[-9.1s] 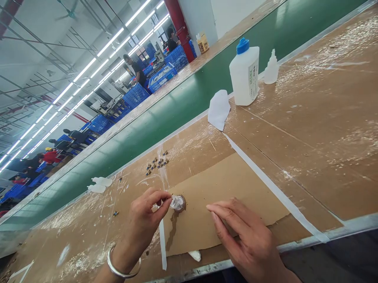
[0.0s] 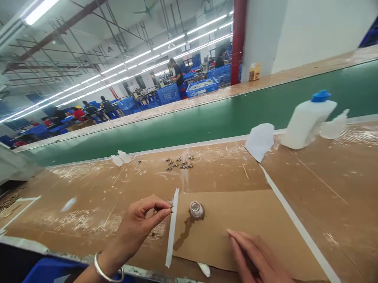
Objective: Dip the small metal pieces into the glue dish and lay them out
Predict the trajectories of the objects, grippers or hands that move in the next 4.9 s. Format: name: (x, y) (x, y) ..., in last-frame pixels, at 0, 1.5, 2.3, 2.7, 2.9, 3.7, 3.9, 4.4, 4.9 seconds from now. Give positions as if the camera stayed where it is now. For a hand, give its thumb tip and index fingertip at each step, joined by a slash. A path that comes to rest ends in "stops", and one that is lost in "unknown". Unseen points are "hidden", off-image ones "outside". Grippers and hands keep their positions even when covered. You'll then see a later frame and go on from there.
small metal piece: (172, 208) (198, 202) (152, 233) (152, 234) (153, 233) (153, 233) (152, 233) (153, 233) hidden
left hand: (170, 211)/(169, 212) (197, 203)/(194, 205) (152, 232)/(148, 237) (153, 232)/(148, 238) (153, 231)/(148, 237) (153, 231)/(148, 236) (153, 232)/(147, 237) (155, 232)/(149, 237) (156, 231)/(148, 240)
right hand: (238, 248)/(233, 233) (248, 246)/(243, 233) (240, 253)/(236, 234) (240, 250)/(236, 235) stops

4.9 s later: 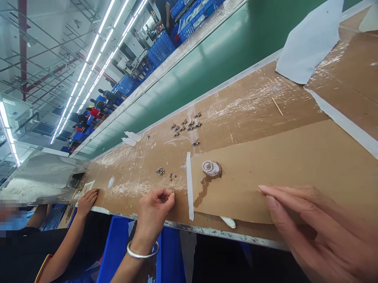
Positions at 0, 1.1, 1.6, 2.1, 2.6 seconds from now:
small metal piece: hidden hidden hidden (191, 271) (186, 265)

